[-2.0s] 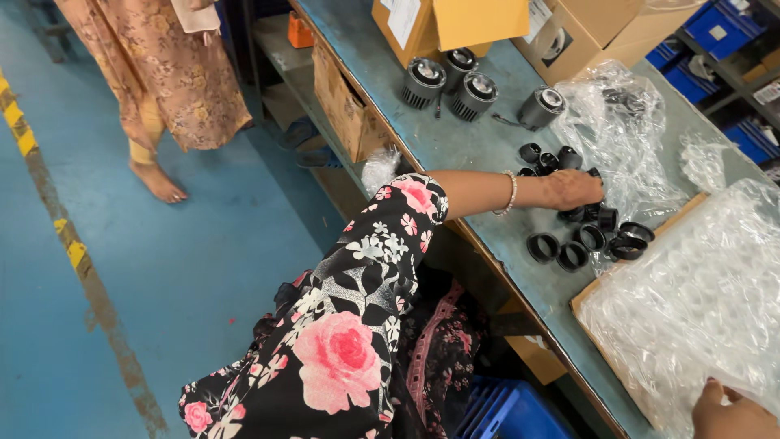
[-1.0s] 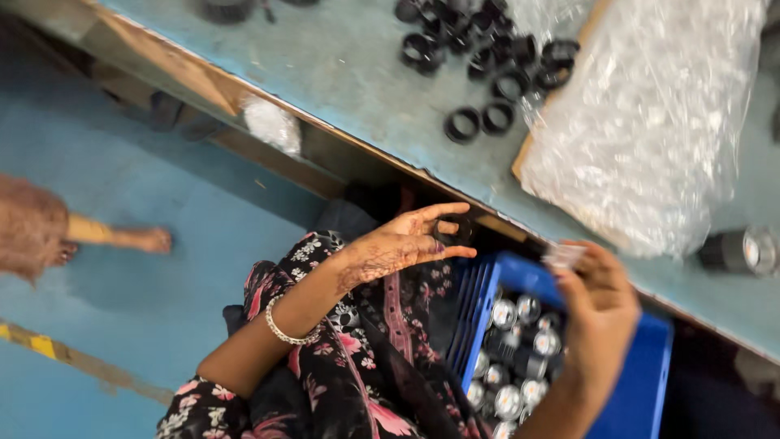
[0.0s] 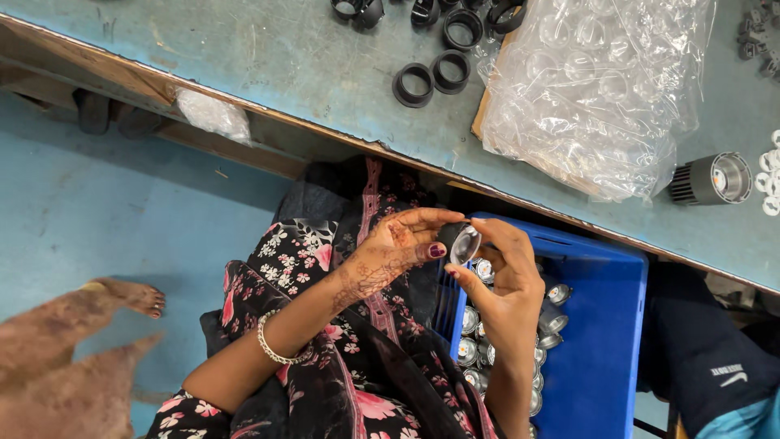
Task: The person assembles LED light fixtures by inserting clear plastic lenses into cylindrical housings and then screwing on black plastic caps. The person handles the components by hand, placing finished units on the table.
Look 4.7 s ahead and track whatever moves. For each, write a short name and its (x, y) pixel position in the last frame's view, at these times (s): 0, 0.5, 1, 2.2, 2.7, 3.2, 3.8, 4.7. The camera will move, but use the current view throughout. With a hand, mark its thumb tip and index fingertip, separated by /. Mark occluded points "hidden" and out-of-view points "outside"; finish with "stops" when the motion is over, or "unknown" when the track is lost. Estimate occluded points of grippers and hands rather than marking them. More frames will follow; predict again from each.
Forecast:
clear plastic lens: (464, 244) (464, 247) (462, 250) (453, 249) (465, 259) (463, 262) (460, 259) (467, 252)
left hand: (438, 252)/(455, 217) (440, 250)/(463, 218) (441, 240)/(465, 219) (446, 246)/(458, 215) (451, 261)/(464, 221) (449, 261)/(457, 234) (448, 256)/(458, 226) (449, 269)/(466, 228)
right hand: (449, 268)/(476, 223) (448, 270)/(475, 222) (444, 272)/(471, 223) (442, 265)/(462, 223) (454, 263)/(471, 231) (455, 264)/(464, 238) (460, 259)/(468, 233) (449, 273)/(473, 229)

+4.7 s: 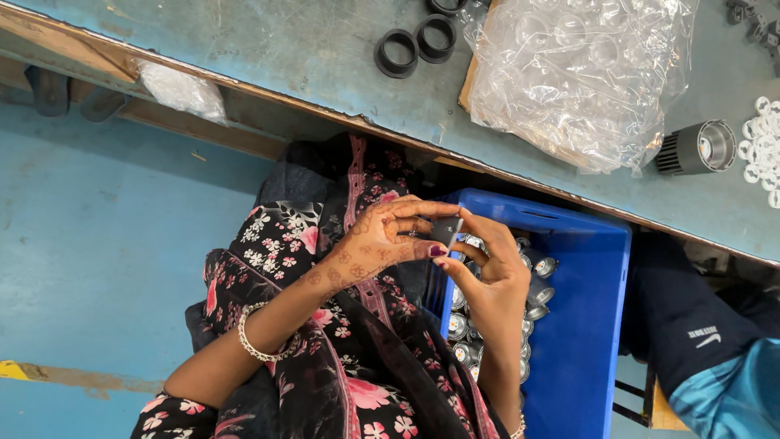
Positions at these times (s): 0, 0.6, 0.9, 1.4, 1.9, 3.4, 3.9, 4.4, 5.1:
small black conical lens holder: (445, 232) (447, 233) (446, 236) (443, 235) (429, 235) (438, 243) (433, 246) (563, 262) hidden
clear plastic lens: (456, 235) (459, 238) (455, 240) (451, 241) (430, 242) (439, 235) (435, 241) hidden hidden
left hand: (437, 253)/(454, 212) (437, 256)/(452, 212) (437, 259)/(451, 214) (435, 252)/(449, 214) (428, 239)/(446, 217) (431, 221)/(435, 234) (428, 229)/(425, 239) (485, 313)/(496, 258) (431, 402)/(441, 272)
right hand: (438, 257)/(461, 212) (445, 259)/(466, 214) (443, 261)/(463, 213) (436, 257)/(463, 215) (421, 257)/(448, 232) (446, 259)/(447, 217) (436, 263)/(440, 224) (588, 241)/(571, 243) (698, 145)/(738, 137)

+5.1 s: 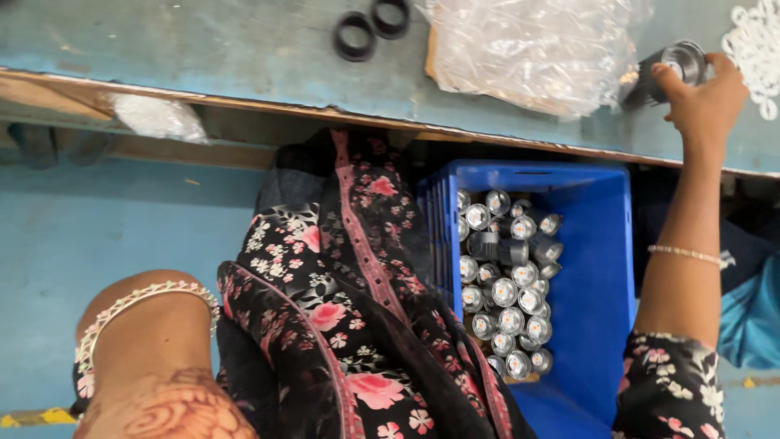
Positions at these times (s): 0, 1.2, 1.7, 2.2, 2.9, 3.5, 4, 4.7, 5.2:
small black conical lens holder: hidden (341, 15) (270, 22) (248, 50) (258, 33) (248, 61) (243, 63) (254, 55) (272, 46)
clear plastic lens: hidden hidden (279, 16) (257, 43) (254, 51) (252, 57) (244, 62) (255, 54) (273, 45)
dark grey cylindrical LED housing: (668, 73) (242, 44) (280, 57) (269, 56) (271, 58) (277, 60) (276, 60) (271, 57) (273, 49)
left hand: (387, 381)/(376, 245) (288, 67)/outside (304, 96)/(253, 8) (295, 99)/(245, 11) (298, 107)/(250, 18) (303, 109)/(250, 14) (303, 109)/(252, 17) (299, 101)/(246, 20) (299, 97)/(244, 19)
right hand: (666, 79)/(706, 63) (318, 14)/outside (273, 47)/(263, 6) (265, 75)/(235, 27) (270, 31)/outside (275, 83)/(226, 33) (263, 83)/(218, 38) (268, 79)/(240, 34) outside

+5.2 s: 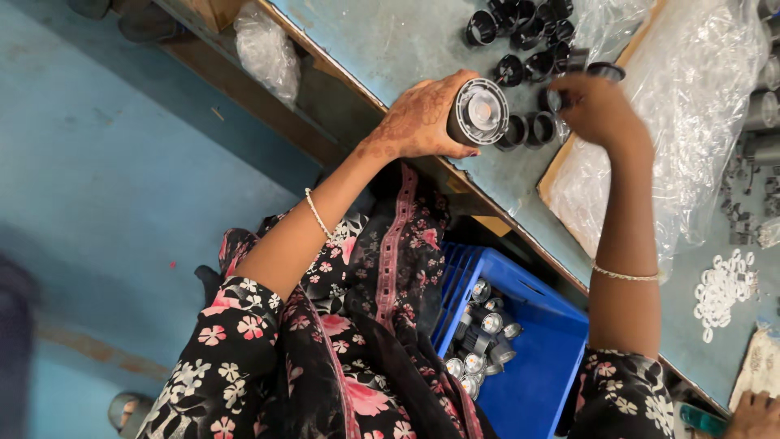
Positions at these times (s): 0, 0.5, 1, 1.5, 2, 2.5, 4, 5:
black plastic ring cap: (540, 128) (556, 89) (481, 108) (475, 108) stops
right hand: (558, 108)/(552, 85) (542, 115)/(560, 66) (483, 133)/(479, 78) (458, 119)/(490, 85) (465, 116)/(494, 92) (467, 128)/(485, 84) (466, 121)/(476, 71) (473, 132)/(486, 86)

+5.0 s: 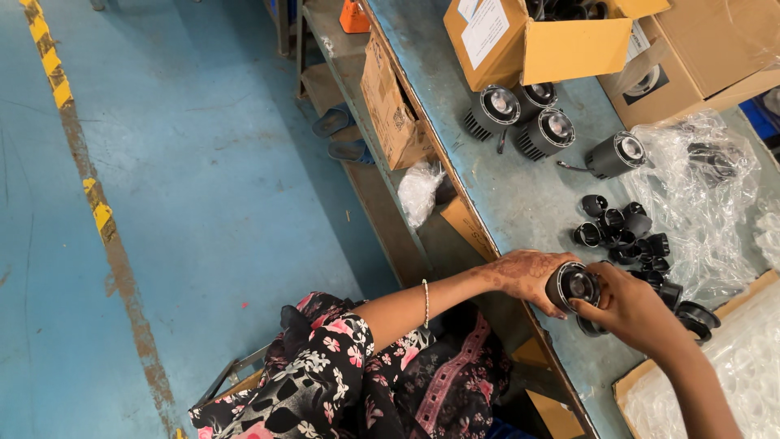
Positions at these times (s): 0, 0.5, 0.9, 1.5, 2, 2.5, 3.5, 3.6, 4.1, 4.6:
clear plastic lens: (579, 287) (582, 285) (581, 281) (581, 284) (578, 282) (577, 283) (578, 277) (579, 276) (576, 269) (580, 268)
dark grey cylindrical LED housing: (572, 288) (576, 286) (574, 282) (574, 284) (572, 284) (571, 284) (571, 278) (571, 278) (570, 271) (573, 269)
black plastic ring cap: (579, 287) (584, 286) (583, 281) (584, 283) (584, 280) (581, 282) (579, 279) (580, 277) (577, 270) (581, 270)
left hand: (559, 323)/(578, 268) (567, 317)/(585, 257) (562, 312)/(582, 263) (560, 313)/(581, 262) (560, 313)/(580, 261) (559, 315)/(579, 263) (560, 312)/(579, 259) (560, 312)/(577, 254) (564, 304)/(582, 249) (562, 303)/(579, 253)
right hand: (572, 306)/(591, 278) (581, 304)/(589, 269) (579, 297)/(585, 263) (582, 301)/(586, 266) (570, 288)/(587, 261) (572, 279)/(594, 256) (568, 273)/(590, 265) (569, 282)/(583, 255) (566, 271)/(586, 251) (572, 263)/(592, 249)

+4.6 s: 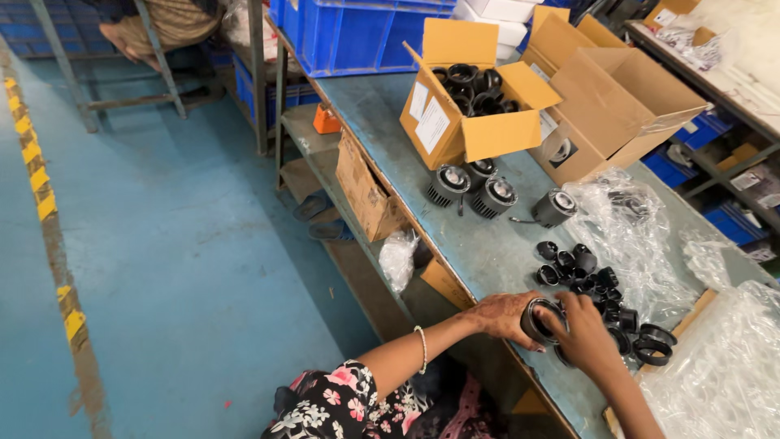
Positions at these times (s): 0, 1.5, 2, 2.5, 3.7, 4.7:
clear plastic lens: (546, 317) hidden (550, 331) (550, 332) (551, 361) (550, 354)
dark grey cylindrical LED housing: (541, 320) (537, 325) (545, 331) (545, 330) (541, 351) (540, 347)
black plastic ring cap: (546, 318) (542, 323) (551, 331) (558, 333) (565, 367) (550, 354)
left hand: (539, 353)/(543, 304) (541, 358)/(543, 303) (542, 362)/(550, 312) (543, 358)/(552, 313) (520, 369)/(562, 343) (519, 366)/(560, 341)
right hand: (536, 312)/(550, 297) (533, 316)/(558, 324) (550, 345)/(552, 315) (550, 338)/(572, 324) (553, 383)/(573, 356) (537, 360)/(560, 354)

